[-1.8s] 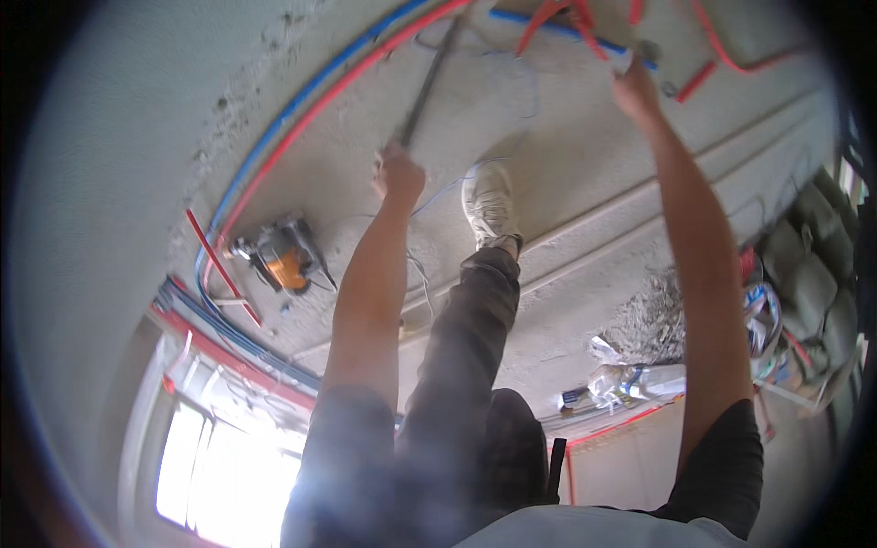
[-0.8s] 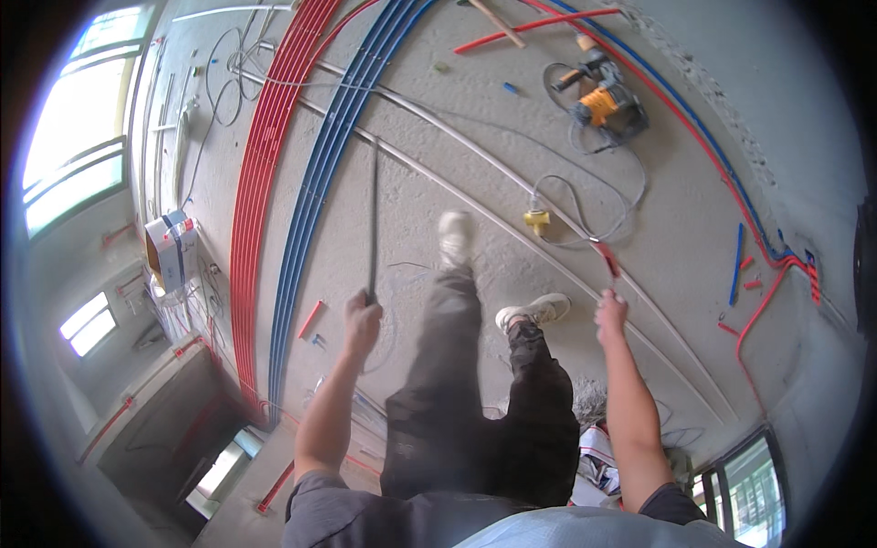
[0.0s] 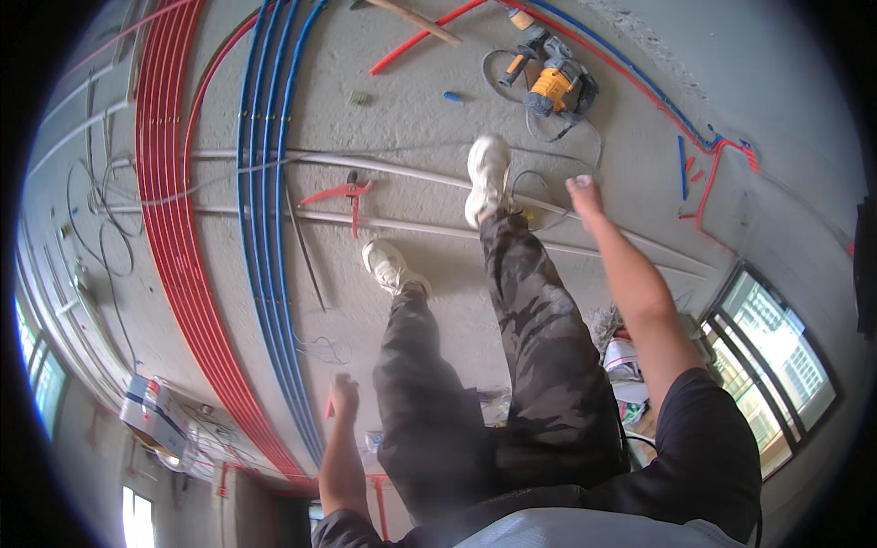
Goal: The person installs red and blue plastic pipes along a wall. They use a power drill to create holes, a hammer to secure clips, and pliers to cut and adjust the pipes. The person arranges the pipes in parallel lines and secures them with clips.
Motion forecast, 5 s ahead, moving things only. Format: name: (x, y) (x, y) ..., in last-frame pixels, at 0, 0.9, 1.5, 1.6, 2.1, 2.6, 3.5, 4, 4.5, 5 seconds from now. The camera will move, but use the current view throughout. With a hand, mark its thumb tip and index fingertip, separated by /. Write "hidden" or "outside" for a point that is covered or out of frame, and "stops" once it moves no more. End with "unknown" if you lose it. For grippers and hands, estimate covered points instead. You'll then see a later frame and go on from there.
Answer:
grey and orange power drill: (554, 79) (554, 80) (477, 236) (405, 258) (130, 227) (65, 209) (72, 274) (80, 243) (89, 217) (63, 247)
left hand: (354, 385)/(352, 380) (409, 490)/(411, 488) (371, 443)/(372, 439) (346, 441)/(347, 437) (288, 488)/(294, 483) (114, 396)/(119, 394) (37, 254)/(41, 246) (60, 239)/(62, 235) (80, 203)/(79, 209) (80, 215)/(89, 234)
right hand: (567, 180)/(576, 180) (597, 100)/(583, 100) (477, 189)/(491, 182) (382, 219)/(400, 209) (138, 259)/(143, 243) (63, 254)/(71, 241) (46, 303)/(57, 298) (55, 254)/(63, 255) (58, 236)/(69, 235) (41, 318)/(54, 302)

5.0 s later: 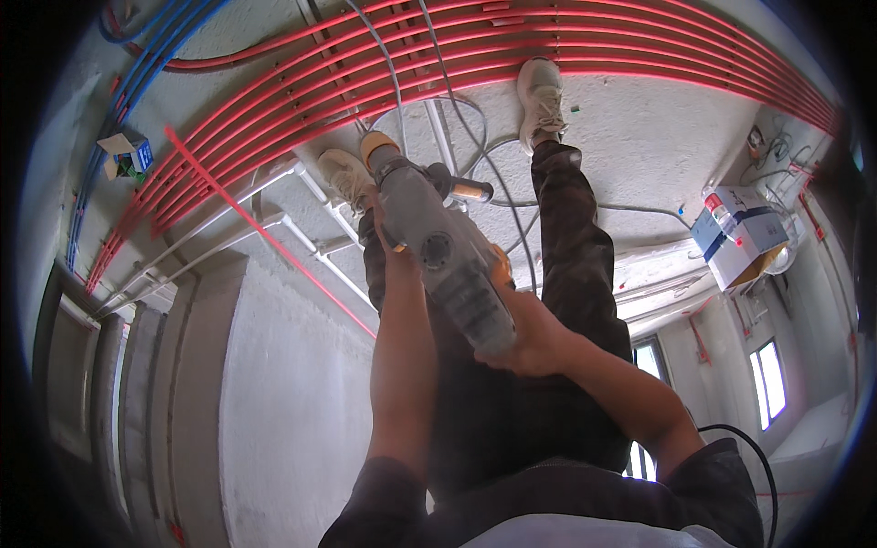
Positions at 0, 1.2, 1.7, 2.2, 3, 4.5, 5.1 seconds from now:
grey and orange power drill: (436, 249) (523, 232) (486, 244) (484, 238) (476, 228) (527, 166) (522, 152)
left hand: (371, 191)/(411, 174) (436, 177)/(478, 177) (393, 236)/(430, 208) (438, 250)/(422, 237) (436, 217)/(429, 205) (490, 129)/(509, 127) (488, 123)/(504, 121)
right hand: (481, 355)/(472, 297) (594, 334)/(578, 264) (604, 332)/(575, 267) (571, 338)/(541, 268) (541, 343)/(535, 298) (519, 215)/(531, 199) (514, 192)/(523, 180)

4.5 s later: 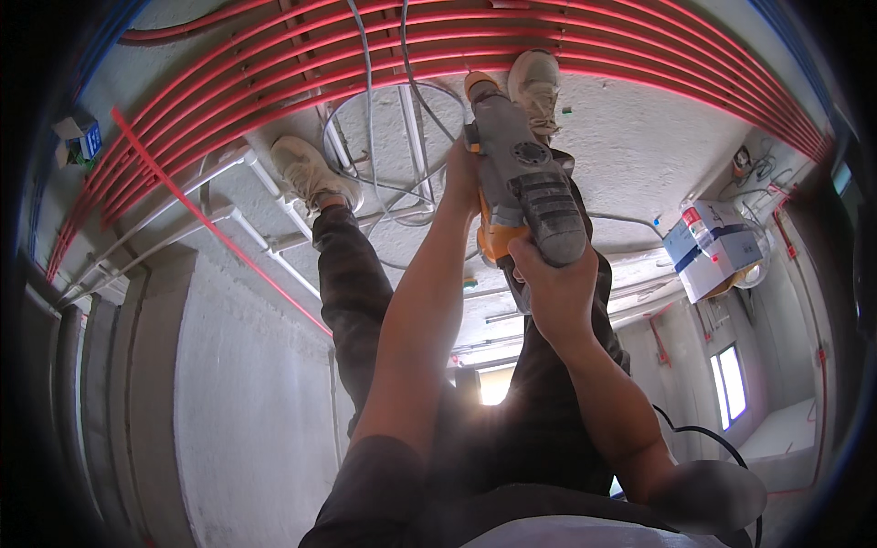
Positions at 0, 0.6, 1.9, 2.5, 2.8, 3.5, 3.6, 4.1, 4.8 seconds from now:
grey and orange power drill: (521, 175) (517, 157) (515, 150) (517, 146) (511, 134) (504, 135) (504, 137) (507, 134) (500, 125)
left hand: (477, 125)/(499, 124) (474, 117)/(492, 117) (473, 120)/(491, 120) (476, 117)/(495, 115) (473, 114)/(492, 112) (467, 112)/(484, 109) stops
right hand: (513, 240)/(526, 220) (508, 211)/(518, 195) (509, 209)/(521, 189) (514, 194)/(526, 180) (510, 178)/(523, 172) (501, 180)/(511, 168) (500, 179)/(509, 164) (501, 174)/(514, 168) (495, 165)/(505, 155)

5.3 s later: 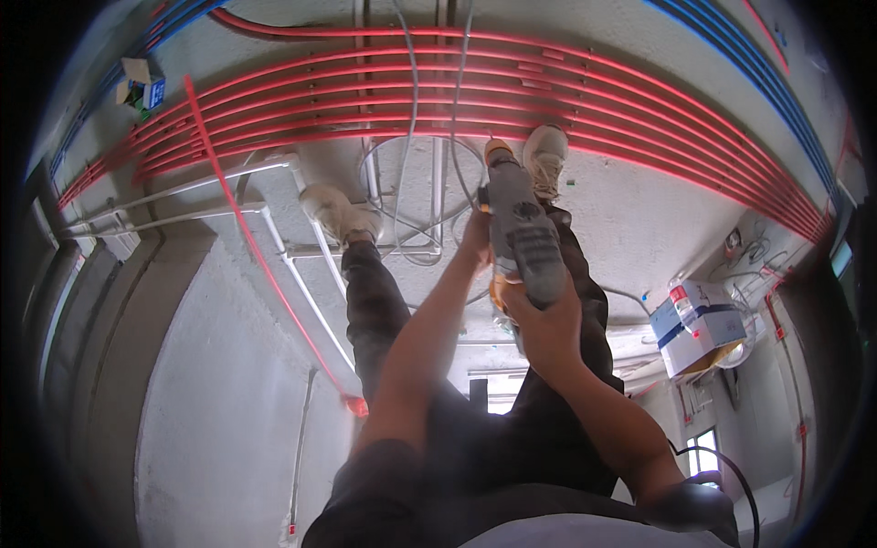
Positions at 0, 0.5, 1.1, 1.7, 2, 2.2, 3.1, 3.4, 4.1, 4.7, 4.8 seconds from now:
grey and orange power drill: (521, 230) (586, 311) (549, 274) (536, 261) stops
red pipe cutter pliers: hidden hidden hidden hidden outside outside outside hidden outside (386, 21) (386, 21)
wooden-handled hammer: hidden hidden hidden hidden hidden hidden hidden outside (403, 59) (500, 265) (533, 254)
left hand: (491, 198)/(504, 195) (329, 243)/(334, 238) (310, 253)/(309, 247) (277, 307)/(276, 303) (255, 275)/(253, 269) (205, 116)/(202, 108) outside outside (341, 23)/(353, 14) (548, 233)/(551, 234) (579, 185)/(586, 177)
right hand: (511, 285)/(523, 269) (599, 351)/(614, 339) (551, 306)/(544, 302) (506, 276)/(507, 271) (503, 227)/(507, 222) (424, 90)/(439, 71) outside outside (353, 46)/(354, 16) (502, 220)/(510, 215) (508, 241)/(513, 237)

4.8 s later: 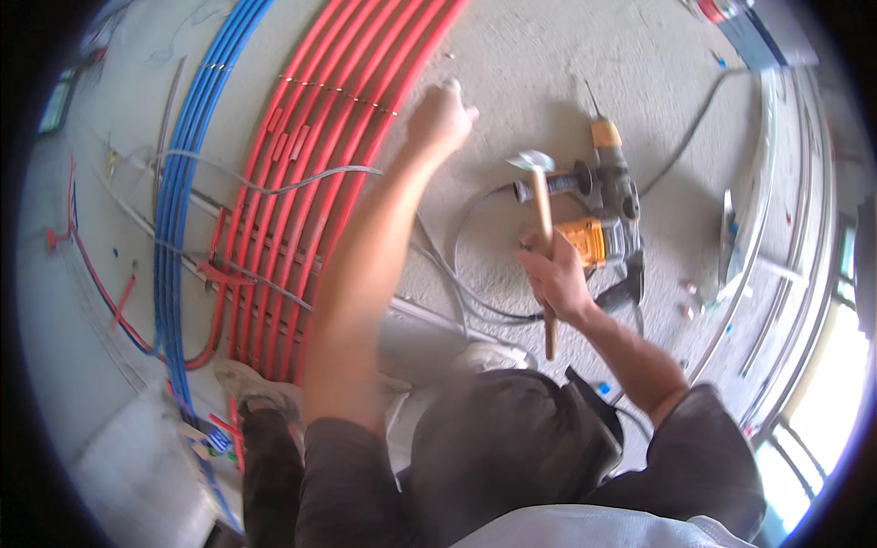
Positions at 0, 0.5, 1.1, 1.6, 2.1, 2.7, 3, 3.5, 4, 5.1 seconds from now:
wooden-handled hammer: (544, 226) (514, 228) (330, 245) (363, 218) (373, 226) (361, 227) (354, 231) (341, 229) (362, 233) (380, 217)
small green wall plug with nail: hidden hidden (290, 306) (327, 228) (332, 224) (336, 219) (335, 220) hidden hidden hidden
left hand: (466, 109)/(457, 97) (474, 142)/(473, 133) (296, 300)/(290, 300) (329, 225)/(327, 221) (332, 221)/(334, 214) (333, 223)/(336, 215) (333, 222)/(337, 215) (336, 221)/(335, 211) (338, 221)/(336, 212) (350, 244)/(338, 237)
right hand: (520, 257)/(525, 245) (508, 255)/(506, 234) (380, 247)/(368, 224) (411, 235)/(402, 202) (405, 257)/(401, 229) (410, 255)/(405, 225) (408, 254)/(395, 224) (401, 249)/(389, 217) (412, 256)/(418, 240) (417, 250)/(413, 223)

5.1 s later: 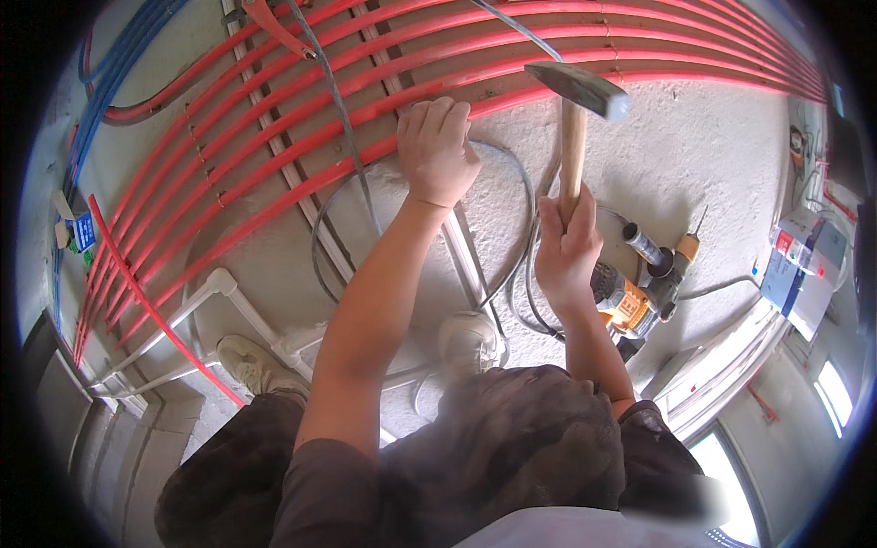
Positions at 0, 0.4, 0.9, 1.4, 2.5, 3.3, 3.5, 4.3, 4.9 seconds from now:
wooden-handled hammer: (573, 151) (577, 157) (586, 148) (546, 133) (424, 171) (451, 200) (450, 225) (326, 300) (268, 324)
strip of green wall plugs: hidden hidden hidden hidden hidden hidden hidden (68, 251) (138, 224)
left hand: (463, 124)/(467, 107) (461, 127)/(463, 110) (464, 124)/(466, 108) (468, 126)/(470, 108) (295, 195)/(305, 166) (290, 198)/(291, 192) (186, 312)/(193, 300) (74, 256)/(69, 252) (144, 234)/(125, 218)
right hand: (542, 201)/(562, 176) (543, 211)/(565, 186) (546, 199)/(558, 170) (525, 178)/(540, 171) (447, 212)/(454, 193) (465, 234)/(467, 221) (475, 250)/(475, 233) (374, 283)/(379, 267) (211, 260)/(216, 236)

